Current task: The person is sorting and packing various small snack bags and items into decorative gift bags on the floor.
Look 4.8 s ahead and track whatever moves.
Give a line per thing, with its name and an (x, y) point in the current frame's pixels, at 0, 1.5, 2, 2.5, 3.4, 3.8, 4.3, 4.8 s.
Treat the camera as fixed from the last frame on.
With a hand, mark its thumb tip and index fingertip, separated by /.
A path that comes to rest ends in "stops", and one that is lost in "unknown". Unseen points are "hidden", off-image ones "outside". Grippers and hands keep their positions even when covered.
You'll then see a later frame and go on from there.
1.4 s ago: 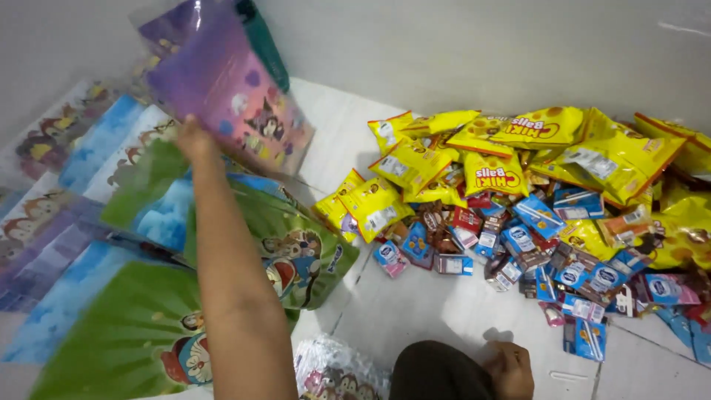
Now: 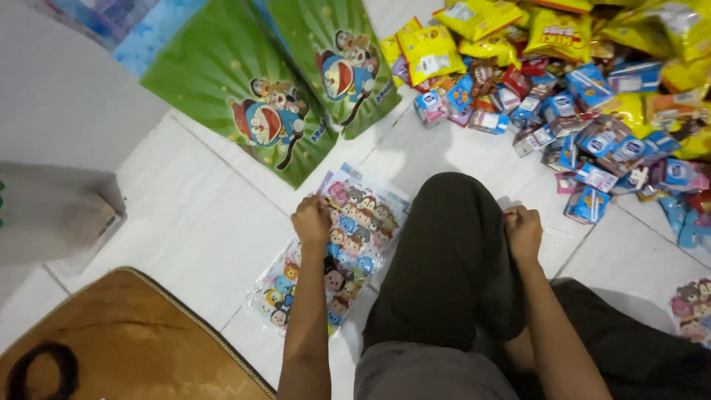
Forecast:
Disney Tsum Tsum gift bag: (331, 256) (646, 237) (562, 230) (572, 220) (537, 173) (554, 178) (550, 174) (547, 173)
left hand: (327, 212)/(322, 205) (613, 274)/(608, 286) (524, 217)/(535, 222) (523, 231)/(529, 236) (491, 206)/(491, 196) (562, 232)/(561, 230) (507, 210)/(510, 211) (505, 204)/(522, 206)
right hand: (511, 214)/(508, 213) outside/(664, 266) (563, 265)/(581, 259) (630, 247)/(657, 236) (566, 258)/(564, 261) (557, 255)/(564, 256) (606, 236)/(607, 226) (562, 218)/(597, 191)

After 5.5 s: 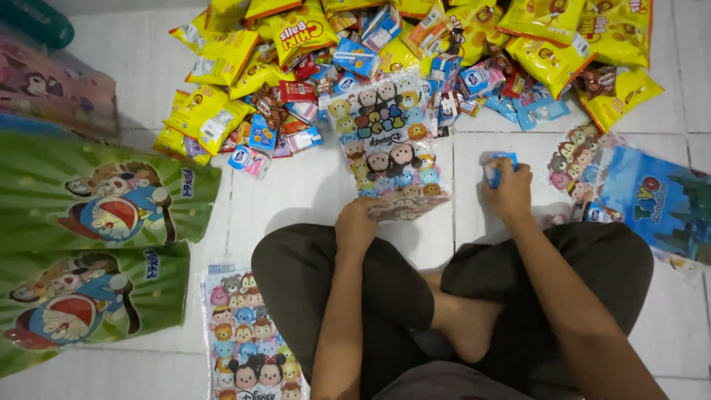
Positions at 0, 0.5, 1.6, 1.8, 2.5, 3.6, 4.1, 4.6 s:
Disney Tsum Tsum gift bag: (388, 151) (393, 155) (399, 155) (401, 149) (399, 140) (396, 162) (397, 154) (396, 155)
pink and blue milk carton: (499, 168) (461, 183) (426, 211) stops
yellow and brown wafer bar: hidden hidden hidden hidden (480, 116) (410, 200) stops
left hand: (369, 211)/(385, 205) (385, 225)/(392, 201) (384, 210)/(398, 202) (390, 201)/(405, 197) (386, 178)/(403, 167) (363, 200)/(372, 174) (365, 189)/(370, 174) (365, 183)/(368, 169)
right hand: (487, 184)/(496, 168) (459, 205)/(471, 163) (449, 162)/(446, 151) (464, 136)/(466, 120) (474, 116)/(482, 123) (429, 198)/(429, 187) (474, 116)/(480, 98) (515, 81)/(511, 77)

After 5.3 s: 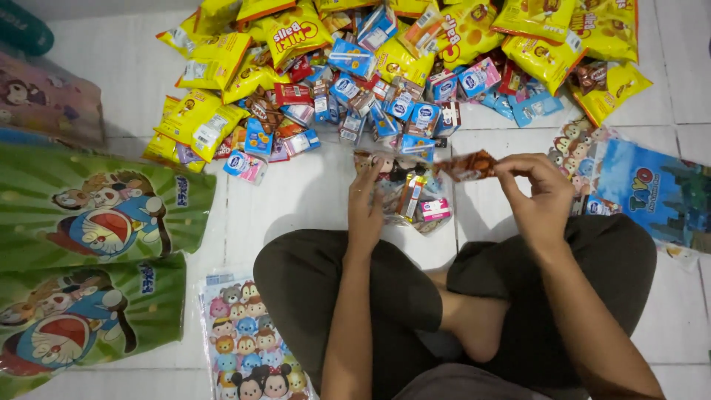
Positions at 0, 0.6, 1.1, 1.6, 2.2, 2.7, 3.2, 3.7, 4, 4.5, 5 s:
Disney Tsum Tsum gift bag: (398, 178) (397, 171) (404, 166) (406, 168) (399, 175) (394, 170) (399, 177) (401, 179) (399, 176) (399, 175) (426, 183)
brown snack packet: (467, 168) (389, 201) (392, 198) (392, 198) (392, 198) hidden hidden hidden hidden hidden hidden
red and purple snack packet: (512, 79) (512, 79) (512, 79) (524, 82) (441, 185) (396, 205) (398, 204) (398, 204) (398, 204) (398, 204) hidden
left hand: (380, 187)/(381, 158) (370, 183)/(368, 157) (377, 177)/(374, 156) (377, 178)/(375, 158) (387, 195)/(385, 179) (373, 215)/(380, 214) (373, 209)/(386, 201) (364, 208)/(374, 190) (370, 222)/(364, 201) (353, 212)/(354, 211) (356, 204)/(358, 202)
right hand: (496, 167)/(499, 167) (400, 208)/(387, 206) (498, 136)/(501, 113) (507, 117)/(521, 91) (464, 176)/(459, 176) (406, 200)/(399, 202) (494, 196)/(481, 191) (478, 216)/(474, 209) (449, 215)/(445, 205) (451, 209)/(450, 205) (488, 190)/(489, 189)

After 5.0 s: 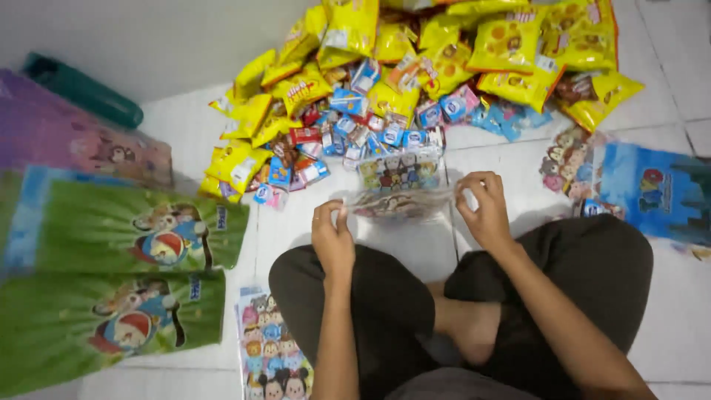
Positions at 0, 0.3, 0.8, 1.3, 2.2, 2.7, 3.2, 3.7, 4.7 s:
Disney Tsum Tsum gift bag: (400, 191) (399, 190) (410, 204) (419, 202) (420, 144) (447, 178) (434, 208) (417, 224) (431, 256)
left hand: (341, 211)/(342, 209) (323, 190)/(320, 190) (326, 184)/(299, 174) (402, 249)/(393, 235) (415, 232)/(403, 210) (403, 228)/(402, 213) (379, 228)/(377, 222) (353, 221)/(350, 217) (358, 210)/(354, 205)
right hand: (460, 194)/(459, 192) (478, 157)/(478, 158) (509, 144)/(507, 144) (432, 254)/(437, 228) (429, 239)/(431, 217) (440, 225)/(443, 204) (445, 229)/(445, 207) (490, 146)/(483, 126) (480, 132)/(463, 126)

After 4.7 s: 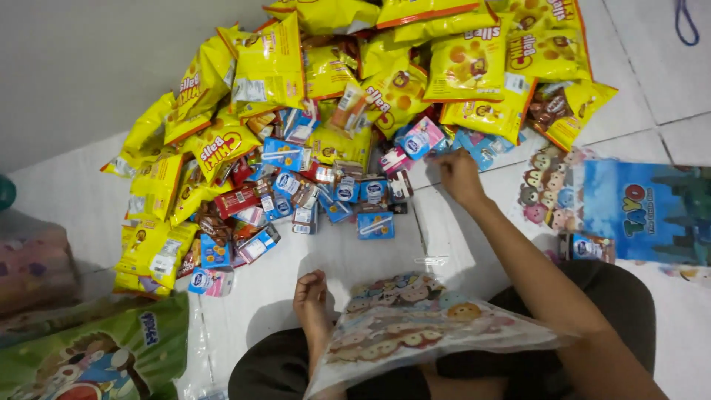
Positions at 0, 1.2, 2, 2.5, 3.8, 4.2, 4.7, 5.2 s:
Disney Tsum Tsum gift bag: (417, 328) (406, 272) (407, 317) (408, 319) (461, 278) (475, 266) (462, 280) (413, 341)
small pink candy packet: (441, 158) (539, 222) (429, 378) (420, 391) hidden hidden hidden hidden
yellow Chiki Balls snack bag: (156, 249) (156, 249) (156, 249) (156, 249) (156, 249) (166, 231) (93, 295) outside
left hand: (322, 283)/(316, 279) outside/(254, 328) outside outside (215, 240)/(199, 240) (169, 250)/(163, 258) (84, 336)/(79, 337) outside
right hand: (447, 165)/(427, 159) (533, 246)/(512, 201) (440, 394)/(412, 371) outside/(402, 382) (529, 278)/(521, 256) (499, 296)/(498, 274) (511, 287)/(507, 260) outside

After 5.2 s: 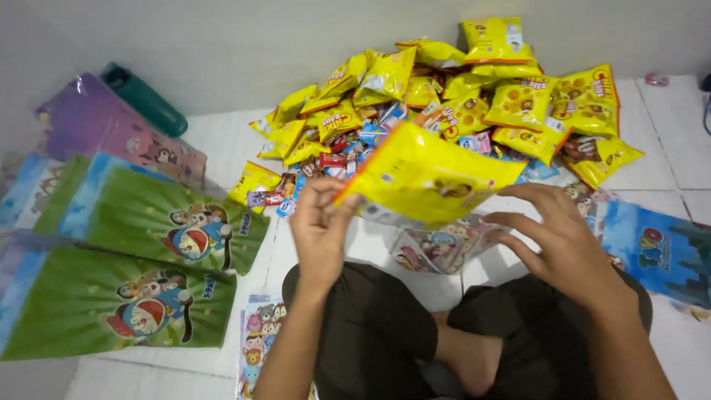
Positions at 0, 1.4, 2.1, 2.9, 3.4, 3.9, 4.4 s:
Disney Tsum Tsum gift bag: (444, 244) (457, 227) (417, 211) (173, 109) (135, 143) (150, 160) (150, 160)
Disney Tsum Tsum gift bag: (261, 344) (261, 344) (261, 344) (261, 344) (261, 344) (267, 375) (282, 391)
left hand: (355, 196)/(347, 191) (398, 225)/(394, 209) (387, 216)/(388, 212) (143, 104)/(148, 93) (103, 151)/(63, 150) (243, 307)/(246, 294) (247, 355)/(244, 354)
right hand: (497, 238)/(487, 220) (514, 204)/(527, 191) (518, 175)/(552, 162) (392, 252)/(393, 233) (394, 254)/(395, 234) (391, 253)/(393, 236) (410, 257)/(411, 240)

